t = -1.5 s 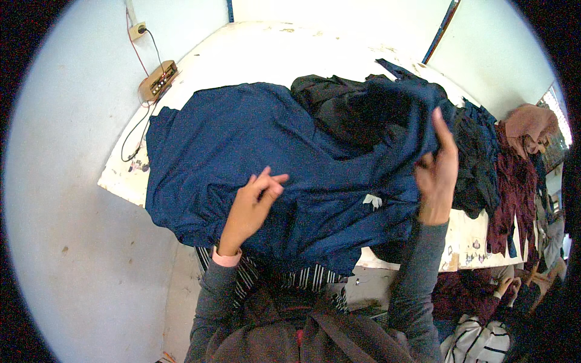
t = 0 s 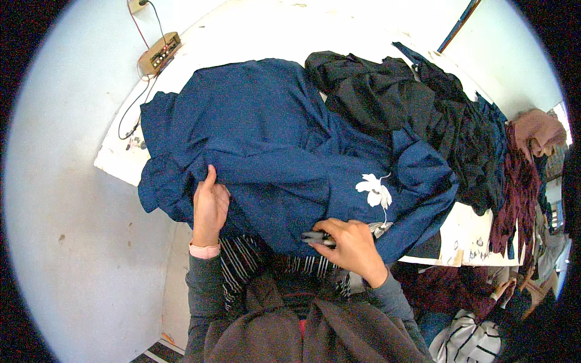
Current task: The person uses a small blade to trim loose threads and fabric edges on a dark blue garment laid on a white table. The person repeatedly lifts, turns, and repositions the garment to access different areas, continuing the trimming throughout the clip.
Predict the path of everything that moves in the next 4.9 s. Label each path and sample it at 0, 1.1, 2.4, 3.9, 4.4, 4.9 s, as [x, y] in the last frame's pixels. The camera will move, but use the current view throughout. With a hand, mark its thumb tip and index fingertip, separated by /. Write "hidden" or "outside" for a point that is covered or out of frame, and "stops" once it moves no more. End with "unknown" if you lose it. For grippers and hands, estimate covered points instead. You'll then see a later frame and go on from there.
small metal thread snips: [320, 239] [367, 246] [454, 227] [394, 197] [293, 227] [316, 221]
left hand: [207, 170]/[214, 166] [200, 164]/[208, 159] [237, 159]/[224, 164] [262, 238]/[252, 205] [269, 241]/[264, 208] [265, 236]/[270, 212]
right hand: [318, 243]/[320, 234] [349, 247]/[349, 245] [449, 219]/[455, 214] [375, 181]/[380, 174] [292, 235]/[296, 225] [302, 226]/[310, 212]

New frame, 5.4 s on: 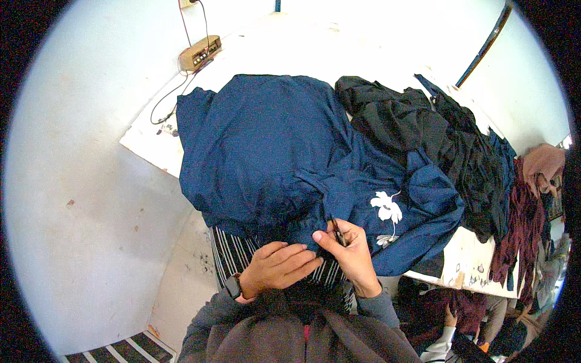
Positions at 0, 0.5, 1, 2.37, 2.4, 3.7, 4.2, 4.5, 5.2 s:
small metal thread snips: [339, 234] [351, 242] [359, 234] [349, 250] [349, 251] [306, 232] [328, 237] [329, 237] [302, 228]
left hand: [306, 265]/[317, 262] [278, 226]/[277, 224] [294, 249]/[295, 249] [314, 242]/[308, 223] [315, 243]/[308, 225] [293, 215]/[291, 216] [291, 227]/[291, 223] [289, 217]/[284, 216] [287, 214]/[284, 213]
right hand: [313, 235]/[326, 242] [325, 235]/[334, 242] [346, 232]/[359, 221] [334, 242]/[345, 241] [335, 243]/[345, 241] [304, 235]/[314, 232] [315, 233]/[327, 230] [315, 233]/[328, 229] [299, 232]/[309, 227]

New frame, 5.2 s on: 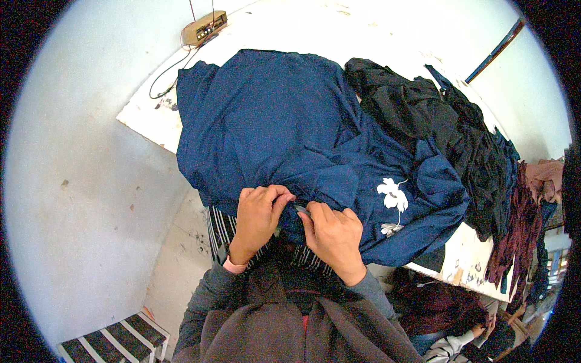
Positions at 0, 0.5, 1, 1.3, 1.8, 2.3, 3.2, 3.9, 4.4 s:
small metal thread snips: [304, 211] [322, 226] [271, 219] [301, 234] [345, 245] [365, 225] [312, 220] [334, 213] [318, 224]
left hand: [289, 195]/[286, 195] [231, 188]/[246, 194] [250, 198]/[258, 205] [205, 193]/[203, 184] [296, 201]/[306, 191] [295, 209]/[308, 205] [286, 208]/[294, 203] [262, 174]/[263, 155] [259, 221]/[247, 213]
right hand: [301, 216]/[312, 211] [311, 227]/[325, 218] [270, 225]/[279, 216] [288, 241]/[306, 227] [328, 235]/[336, 228] [348, 210]/[351, 206] [316, 228]/[318, 208] [308, 208]/[316, 204] [322, 212]/[315, 204]

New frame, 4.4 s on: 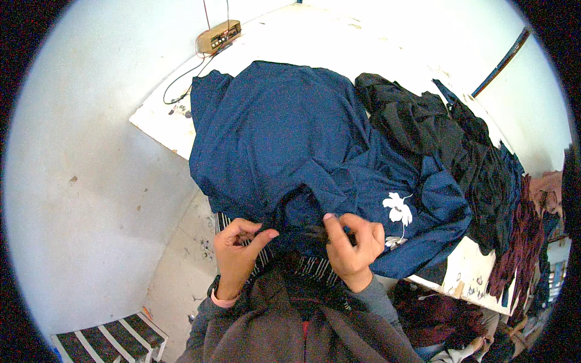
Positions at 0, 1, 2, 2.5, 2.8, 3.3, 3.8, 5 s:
dark blue garment with white flower print: [346, 189] [352, 188] [354, 188] [355, 187] [355, 186] [355, 186] [351, 188] [339, 143]
small metal thread snips: [327, 235] [346, 229] hidden hidden hidden [317, 284] hidden [413, 70]
left hand: [269, 229]/[258, 222] [273, 234]/[253, 226] [304, 257]/[305, 249] [302, 261]/[295, 231] [305, 266]/[300, 234] [290, 282]/[297, 271] [294, 251]/[289, 239] [179, 127]/[206, 115]
right hand: [331, 223]/[324, 216] [328, 219]/[340, 217] [314, 277]/[306, 272] [321, 277]/[312, 273] [325, 274]/[316, 274] [321, 274]/[311, 258] [383, 201]/[387, 207] [412, 77]/[407, 57]

